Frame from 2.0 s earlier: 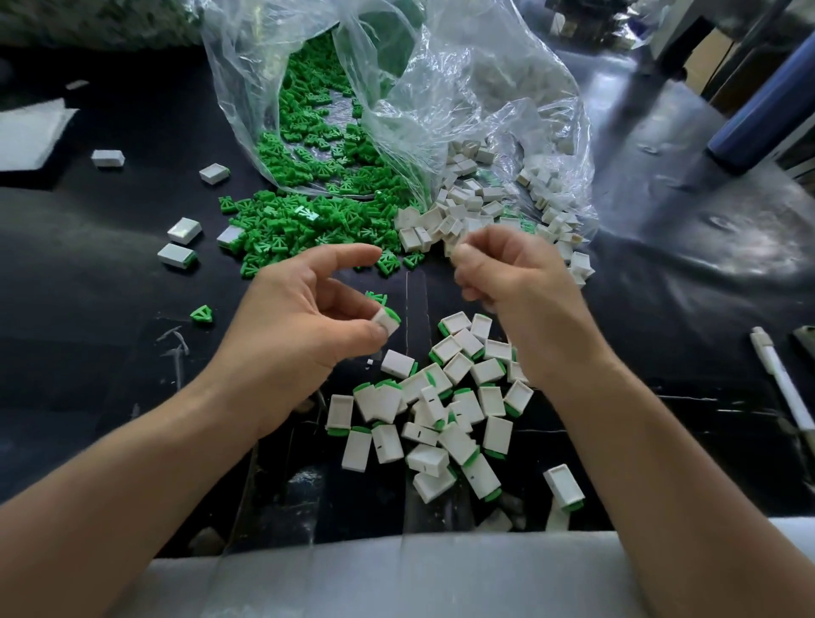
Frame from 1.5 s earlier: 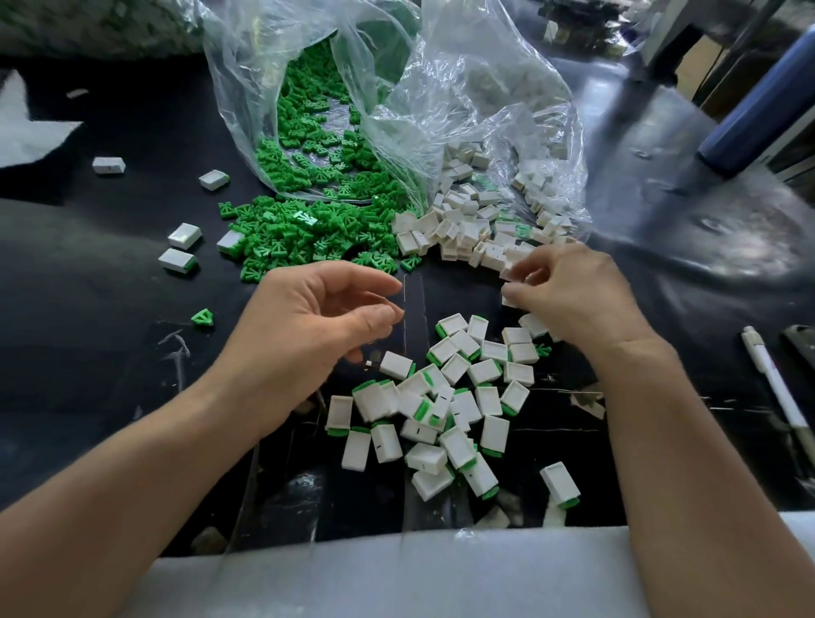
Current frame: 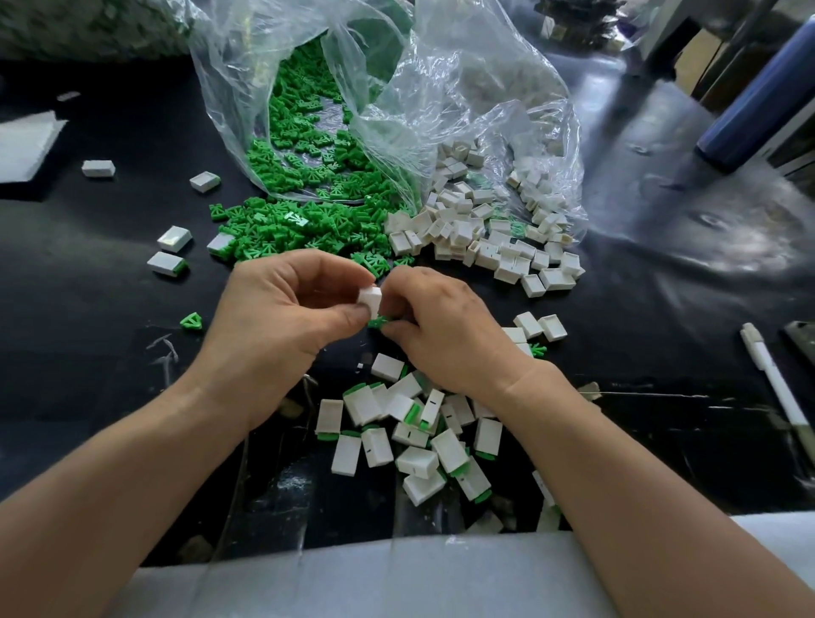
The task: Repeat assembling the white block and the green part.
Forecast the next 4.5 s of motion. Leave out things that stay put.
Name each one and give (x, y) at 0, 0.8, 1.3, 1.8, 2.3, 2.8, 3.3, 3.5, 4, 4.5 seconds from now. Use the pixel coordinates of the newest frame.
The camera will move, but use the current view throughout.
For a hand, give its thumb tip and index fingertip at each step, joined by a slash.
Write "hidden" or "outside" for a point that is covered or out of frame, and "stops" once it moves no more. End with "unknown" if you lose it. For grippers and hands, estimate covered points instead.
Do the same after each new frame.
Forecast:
white block: (369, 301) (361, 302) (366, 296) (376, 302) (377, 305) (372, 328) (371, 310) (381, 299) (379, 299) (378, 313)
green plastic part: (377, 322) (408, 271) (424, 260) (387, 292) (389, 303) (383, 328) (393, 305) (398, 294) (391, 297) (381, 303)
left hand: (379, 313)/(382, 285) (378, 307)/(376, 291) (380, 308)/(382, 287) (392, 319)/(387, 273) (393, 316)/(388, 268) (389, 343)/(390, 266) (393, 330)/(390, 247) (395, 315)/(392, 243) (392, 311)/(391, 240) (377, 309)/(394, 254)
right hand: (380, 322)/(379, 308) (399, 279)/(404, 268) (408, 268)/(408, 260) (388, 287)/(382, 274) (384, 294)/(389, 318) (382, 321)/(393, 334) (377, 306)/(393, 335) (410, 255)/(389, 328) (380, 258)/(360, 331) (381, 272)/(369, 341)

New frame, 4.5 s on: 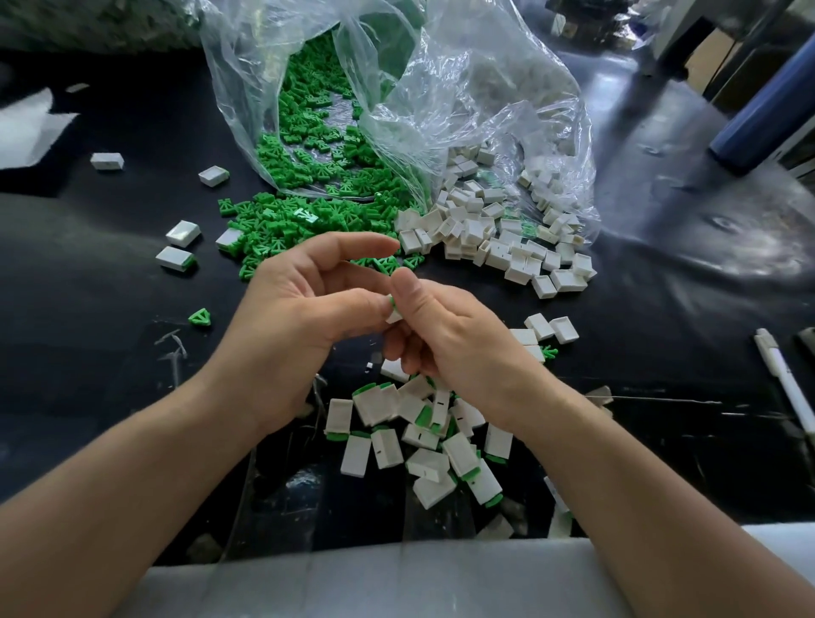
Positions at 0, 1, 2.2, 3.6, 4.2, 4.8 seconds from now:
white block: (393, 312) (392, 311) (394, 355) stops
green plastic part: (393, 302) (388, 298) (382, 343) stops
white block: hidden hidden hidden (349, 264) (370, 282) (381, 295)
green plastic part: hidden hidden (351, 311) (399, 323) (412, 281) (401, 297)
left hand: (390, 308)/(408, 253) (390, 305)/(397, 242) (356, 267)/(354, 230) (363, 278)/(358, 250) (378, 292)/(380, 272) (394, 304)/(390, 280)
right hand: (396, 270)/(381, 341) (386, 257)/(378, 331) (523, 246)/(526, 255) (380, 331)/(375, 301) (397, 296)/(395, 280) (398, 298)/(396, 291)

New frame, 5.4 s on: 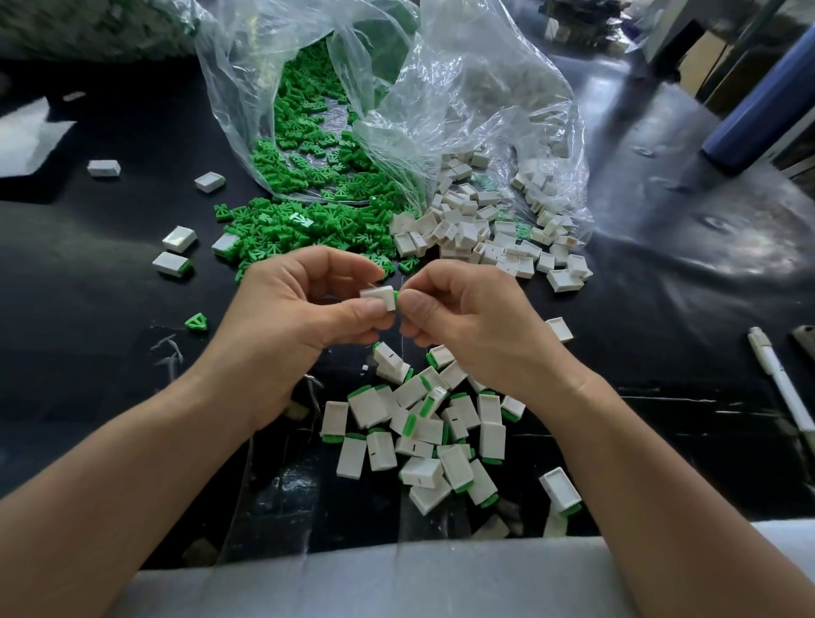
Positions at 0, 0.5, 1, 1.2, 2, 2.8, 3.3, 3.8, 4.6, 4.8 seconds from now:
white block: (378, 298) (373, 304) (372, 328) (373, 308) (381, 297) (389, 305) (391, 317) (391, 316) (392, 313) (398, 319)
green plastic part: (397, 298) (387, 304) (390, 328) (392, 322) (401, 294) hidden hidden hidden (390, 298) (406, 304)
left hand: (392, 312)/(389, 276) (391, 318)/(385, 276) (397, 348)/(397, 241) (397, 334)/(392, 233) (401, 311)/(398, 245) (405, 305)/(400, 245) (392, 310)/(403, 249) (386, 319)/(398, 249) (387, 310)/(401, 244) (411, 326)/(402, 255)
right hand: (392, 291)/(391, 308) (385, 292)/(397, 327) (390, 324)/(404, 342) (387, 304)/(398, 334) (396, 252)/(371, 325) (387, 275)/(375, 323) (382, 274)/(360, 335) (373, 281)/(351, 307) (387, 256)/(373, 342) (436, 240)/(446, 276)

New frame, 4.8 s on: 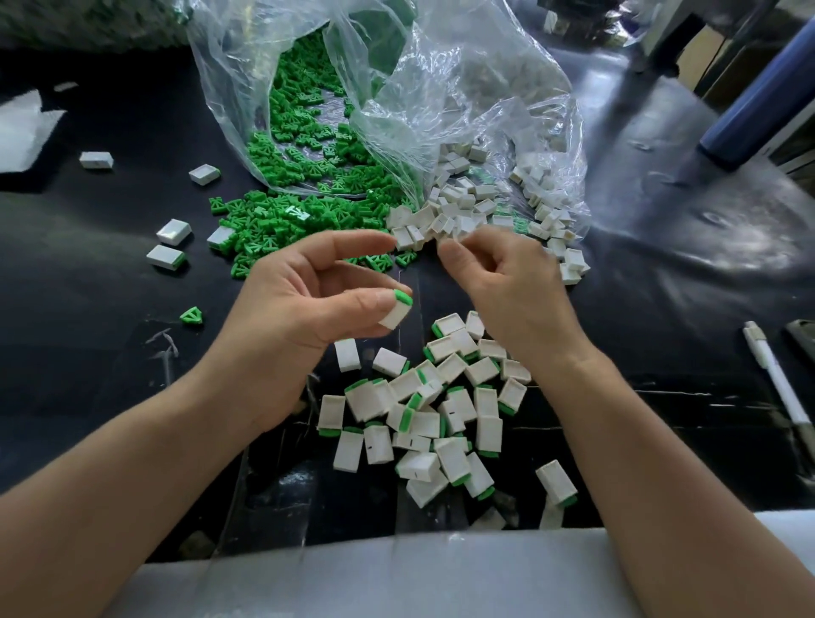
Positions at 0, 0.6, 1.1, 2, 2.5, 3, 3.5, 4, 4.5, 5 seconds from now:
white block: (395, 312) (378, 386) stops
green plastic part: (404, 297) (370, 400) stops
white block: (498, 266) (498, 267) (374, 302) (353, 280) (371, 291) (380, 294) (370, 295) (374, 290) (373, 289) (380, 295)
green plastic part: hidden hidden hidden (409, 289) (408, 264) (399, 281) (395, 282) (396, 283) (393, 285) (392, 294)
left hand: (408, 318)/(400, 247) (382, 292)/(387, 263) (384, 306)/(390, 263) (367, 284)/(366, 253) (389, 305)/(383, 268) (391, 308)/(390, 267) (387, 304)/(393, 288) (388, 304)/(393, 277) (390, 301)/(388, 281) (396, 310)/(390, 284)
right hand: (434, 232)/(443, 270) (494, 260)/(497, 252) (377, 285)/(374, 287) (398, 287)/(396, 271) (400, 275)/(399, 262) (398, 275)/(399, 270) (398, 273)/(396, 270) (396, 274)/(397, 271) (394, 277)/(396, 276) (390, 286)/(391, 286)

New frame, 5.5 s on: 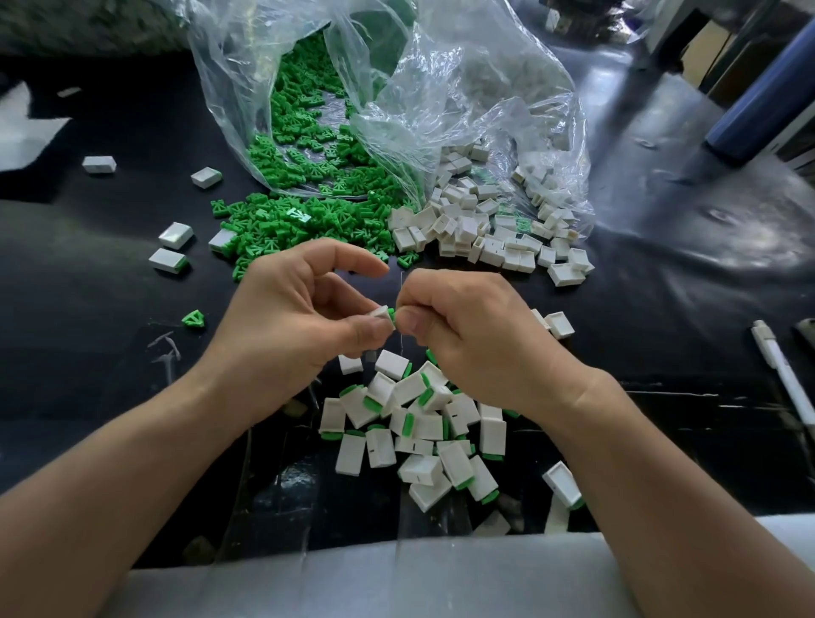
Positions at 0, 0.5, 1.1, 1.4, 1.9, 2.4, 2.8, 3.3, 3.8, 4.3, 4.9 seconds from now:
white block: (379, 315) (381, 310) (391, 295) (388, 294) (387, 279) (390, 300) (389, 313) (390, 310) stops
green plastic part: (391, 315) (398, 305) (408, 291) (403, 292) (401, 276) hidden hidden hidden hidden (389, 284) (393, 294)
left hand: (397, 332)/(396, 273) (400, 331)/(398, 259) (404, 308)/(403, 246) (406, 307)/(399, 237) (405, 294)/(394, 218) (384, 293)/(399, 233) (389, 304)/(405, 234) (384, 313)/(396, 235) (384, 313)/(396, 238) (388, 295)/(397, 231) (408, 324)/(393, 237)
right hand: (389, 309)/(398, 327) (389, 304)/(396, 326) (397, 238)/(370, 325) (392, 247)/(340, 301) (403, 234)/(367, 313) (390, 269)/(371, 316) (377, 269)/(359, 327) (368, 277)/(375, 317) (368, 276)/(346, 296) (386, 246)/(371, 339) (387, 288)/(388, 293)

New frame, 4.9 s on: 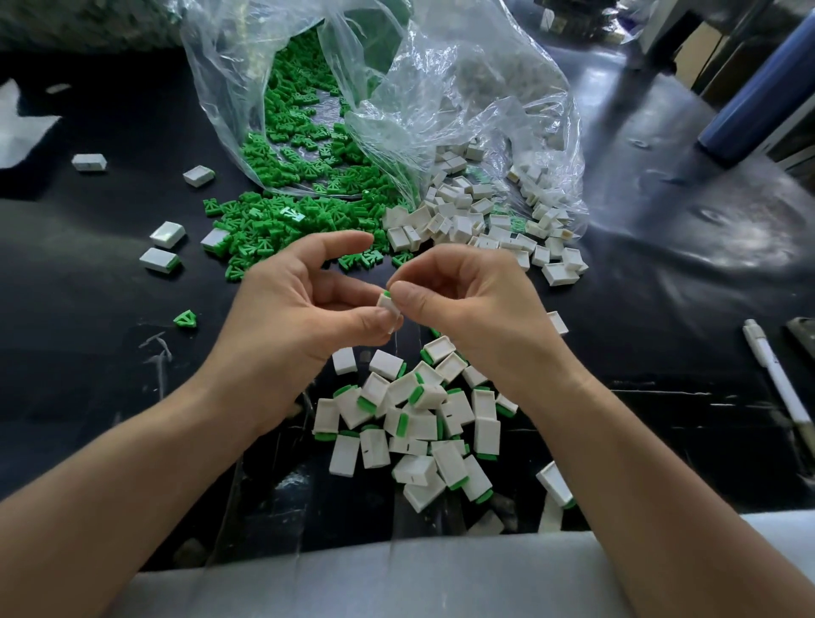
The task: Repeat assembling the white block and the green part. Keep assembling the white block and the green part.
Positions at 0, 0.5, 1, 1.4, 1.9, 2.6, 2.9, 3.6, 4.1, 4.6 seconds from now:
white block: (387, 306) (395, 302) (362, 351) stops
white block: (573, 260) (573, 260) (563, 260) (558, 260) (511, 237) (463, 255) (418, 269) (367, 268) (357, 268) (377, 286)
bunch of green plastic parts: (298, 219) (298, 219) (298, 219) (298, 219) (298, 219) (341, 255) (373, 272) stops
left hand: (402, 325)/(387, 237) (403, 317)/(393, 241) (408, 314)/(413, 285) (337, 262)/(339, 235) (343, 312)/(366, 276) (318, 275)/(348, 229) (383, 285)/(389, 207) (374, 283)/(376, 249) (382, 292)/(387, 255) (394, 304)/(381, 279)
right hand: (381, 288)/(382, 293) (395, 274)/(394, 298) (517, 234)/(514, 222) (552, 266)/(545, 239) (499, 230)/(506, 232) (454, 242)/(454, 237) (411, 256)/(417, 246) (389, 312)/(385, 298) (412, 287)/(402, 260) (409, 271)/(398, 245)

